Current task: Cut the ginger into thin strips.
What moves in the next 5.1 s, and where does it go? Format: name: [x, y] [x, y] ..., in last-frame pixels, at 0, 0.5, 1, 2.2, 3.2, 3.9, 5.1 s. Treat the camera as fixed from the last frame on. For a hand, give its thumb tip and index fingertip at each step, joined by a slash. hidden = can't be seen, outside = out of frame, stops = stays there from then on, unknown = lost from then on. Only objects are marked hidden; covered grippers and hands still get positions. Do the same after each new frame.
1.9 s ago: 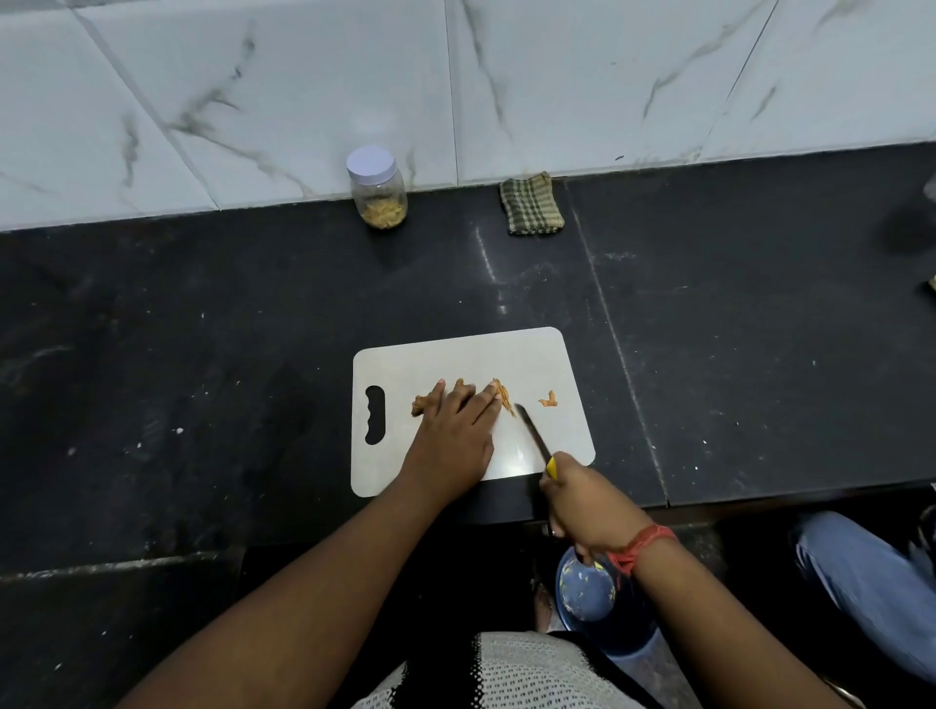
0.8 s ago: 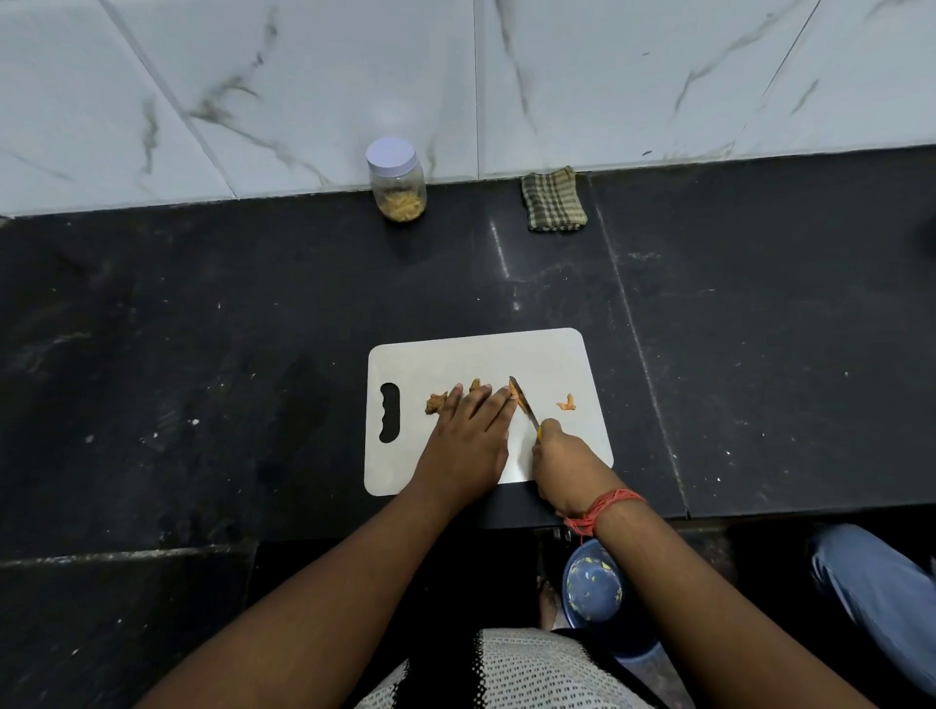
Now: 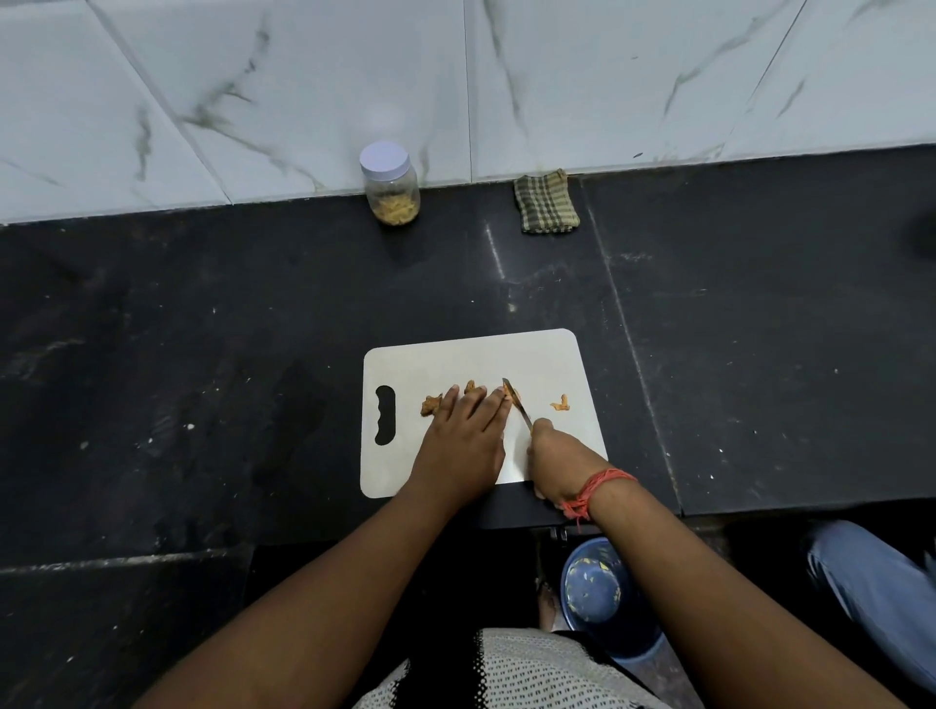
yellow-handled knife: [529, 424] [537, 437] [554, 473] [554, 418] [516, 434] stops
thin ginger slice: [509, 395] [511, 395] [515, 401] [522, 412] stops
left hand: [493, 436]/[498, 402] [491, 439]/[496, 404] [492, 438]/[499, 401] [496, 384]/[479, 384] [483, 399]/[481, 395] stops
right hand: [546, 460]/[538, 443] [556, 479]/[550, 459] [549, 496]/[552, 506] [542, 438]/[543, 447] [520, 453]/[517, 455] [519, 466]/[522, 453] [529, 465]/[522, 462]

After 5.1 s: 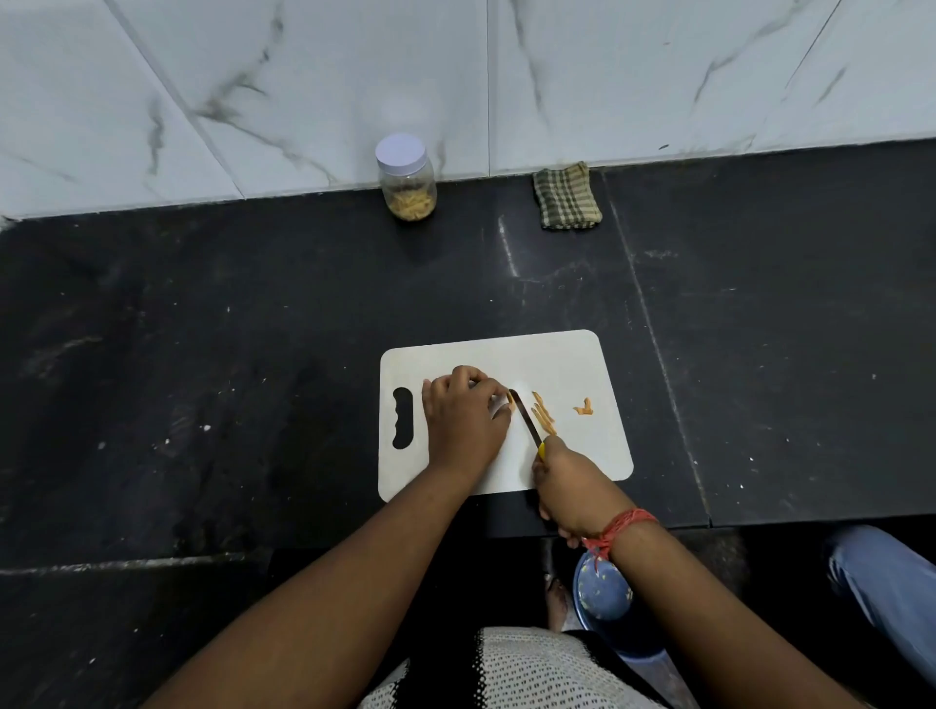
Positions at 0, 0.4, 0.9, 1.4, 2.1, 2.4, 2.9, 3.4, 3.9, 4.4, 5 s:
yellow-handled knife: [538, 441] [535, 440] [536, 443] [553, 472] [589, 453] [615, 426] [606, 416] [579, 422] [569, 428] [561, 428] [564, 421]
short ginger slice: [510, 399] [510, 400] [511, 401] [510, 399] [522, 381] stops
left hand: [503, 405]/[501, 396] [504, 407]/[499, 404] [501, 406]/[499, 403] [501, 405]/[501, 402] [516, 378]/[518, 372] [525, 396]/[535, 380] [522, 419]/[510, 427] [471, 394]/[466, 401] [484, 421]/[482, 402] [477, 405]/[467, 400] [469, 392]/[469, 387]
right hand: [553, 473]/[546, 470] [549, 474]/[542, 470] [544, 477]/[546, 462] [564, 502]/[562, 501] [577, 468]/[585, 486] [605, 444]/[605, 461] [594, 432]/[596, 448] [568, 438]/[571, 455] [559, 442]/[561, 461] [550, 443]/[554, 460] [553, 436]/[556, 455]

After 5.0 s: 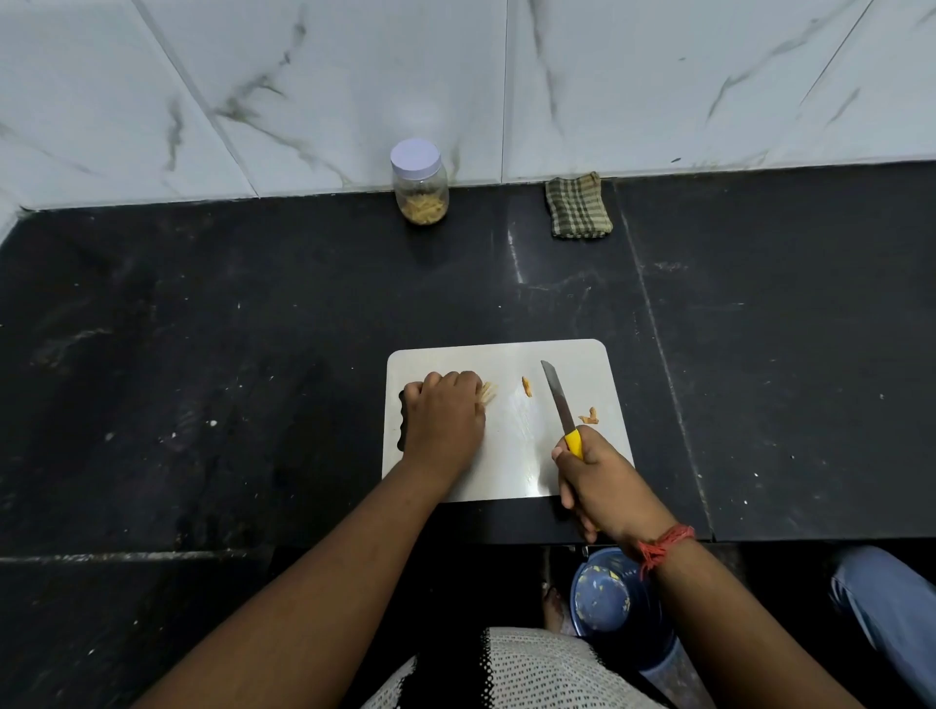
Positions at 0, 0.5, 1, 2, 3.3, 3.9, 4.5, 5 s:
yellow-handled knife: [570, 430] [570, 429] [567, 430] [526, 441] [526, 442] [527, 456] [539, 486] [551, 459]
thin ginger slice: [487, 393] [501, 408] [502, 409] [504, 411] [505, 410] [504, 407] [505, 410] [508, 421]
left hand: [475, 397]/[476, 392] [508, 405]/[506, 399] [501, 411]/[498, 404] [488, 423]/[492, 411] [487, 424]/[489, 413] [490, 422]/[488, 415] [488, 426]/[487, 418] [492, 431]/[497, 408]
right hand: [559, 444]/[561, 463] [559, 443]/[563, 462] [555, 444]/[561, 463] [536, 461]/[535, 463] [539, 477]/[539, 464] [537, 492]/[539, 478] [566, 530]/[552, 513] [550, 477]/[551, 490]

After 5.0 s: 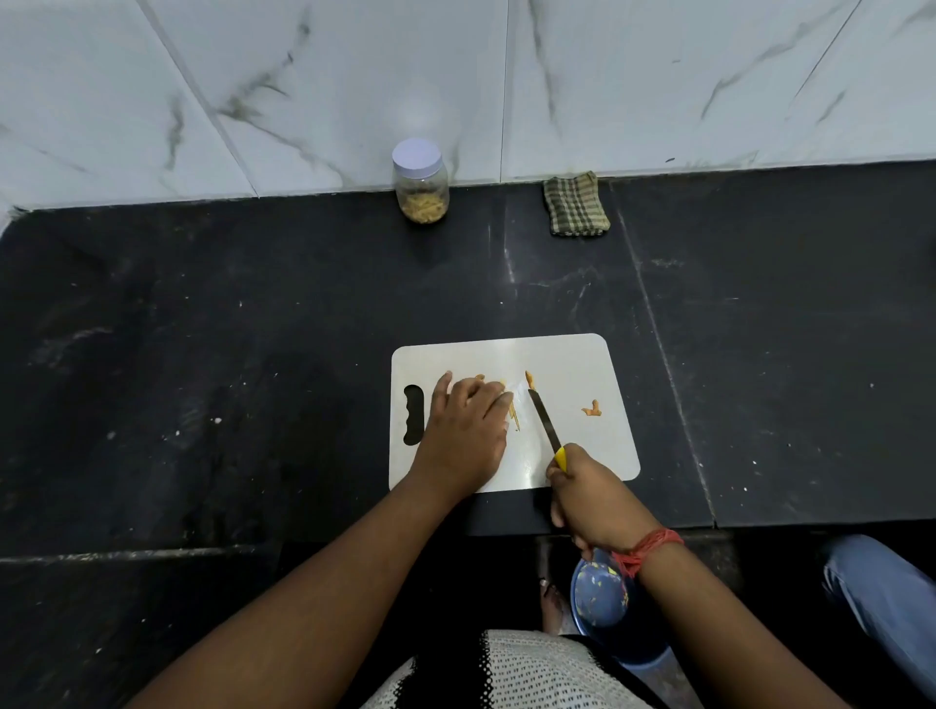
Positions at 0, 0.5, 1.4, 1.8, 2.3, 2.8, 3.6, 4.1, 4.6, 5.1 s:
yellow-handled knife: [557, 449] [580, 428] [574, 411] [566, 418] [547, 421] [533, 431] [517, 431] [516, 431] [519, 438] [527, 445]
thin ginger slice: [513, 414] [518, 386] stops
left hand: [497, 424]/[502, 402] [517, 407]/[513, 403] [497, 395]/[483, 392] [479, 409]/[485, 395] [483, 403]/[489, 397] [488, 418]/[493, 406] [481, 434]/[489, 413] stops
right hand: [557, 467]/[558, 480] [576, 445]/[576, 458] [570, 429]/[570, 439] [560, 433]/[562, 447] [546, 438]/[546, 450] [538, 451]/[539, 459] [528, 450]/[528, 455] [536, 467]/[526, 451] [539, 465]/[533, 451] [548, 477]/[543, 460]

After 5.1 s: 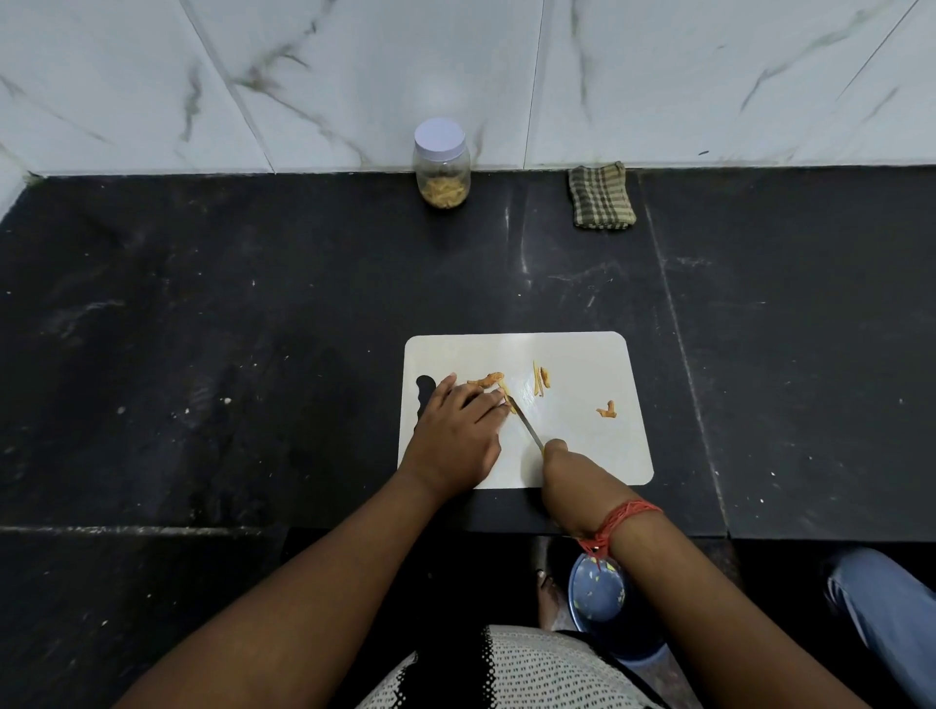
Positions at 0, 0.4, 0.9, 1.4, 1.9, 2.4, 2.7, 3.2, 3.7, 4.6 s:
yellow-handled knife: [540, 443] [548, 462] [580, 455] [591, 436] [566, 429] [559, 426] [566, 423] [559, 437] stops
thin ginger slice: [507, 398] [507, 395] [510, 395] [535, 374] stops
thin ginger slice: hidden hidden hidden hidden [481, 404] [508, 403] [516, 402] [505, 418] [505, 403] [512, 395]
left hand: [489, 432]/[500, 407] [490, 430]/[501, 407] [497, 432]/[511, 409] [510, 399]/[517, 363] [467, 414]/[463, 405] [498, 400]/[485, 399] [508, 397]/[502, 388] [494, 420]/[497, 409] [487, 402]/[496, 382] [506, 424]/[508, 409]
right hand: [559, 477]/[555, 460] [570, 495]/[562, 479] [573, 474]/[583, 490] [590, 457]/[586, 468] [566, 448]/[561, 460] [558, 445]/[551, 455] [565, 443]/[558, 453] [561, 456]/[559, 466] stops

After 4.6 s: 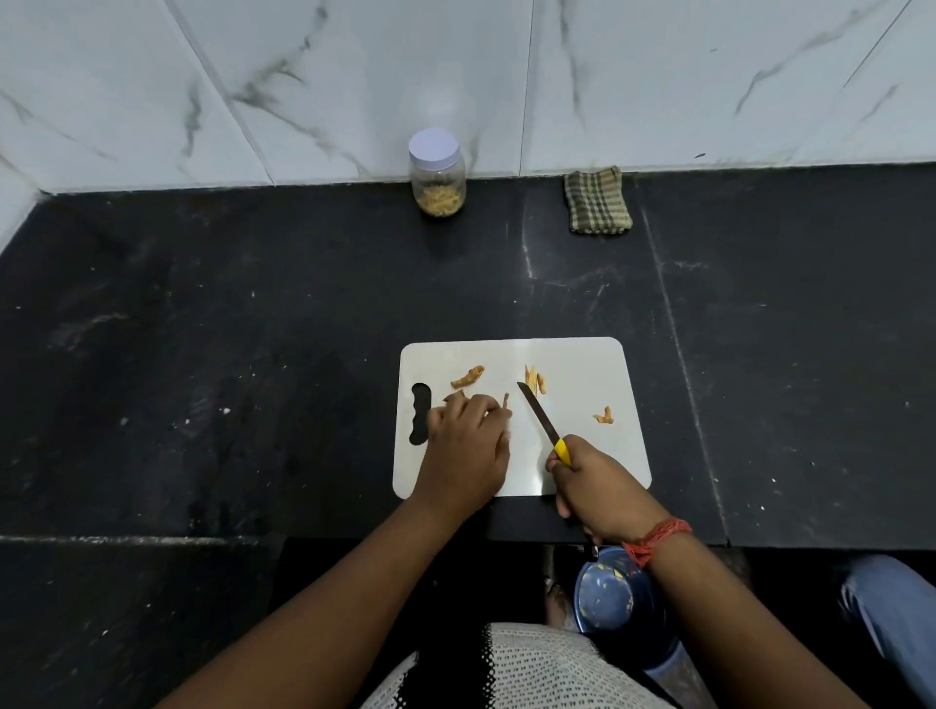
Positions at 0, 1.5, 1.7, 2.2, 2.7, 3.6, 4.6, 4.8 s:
yellow-handled knife: [557, 441] [541, 446] [538, 442] [546, 442] [556, 435] [547, 439] stops
left hand: [500, 431]/[503, 417] [500, 461]/[500, 425] [501, 459]/[503, 425] [509, 457]/[512, 421] [520, 449]/[522, 417] [506, 447]/[507, 413] stops

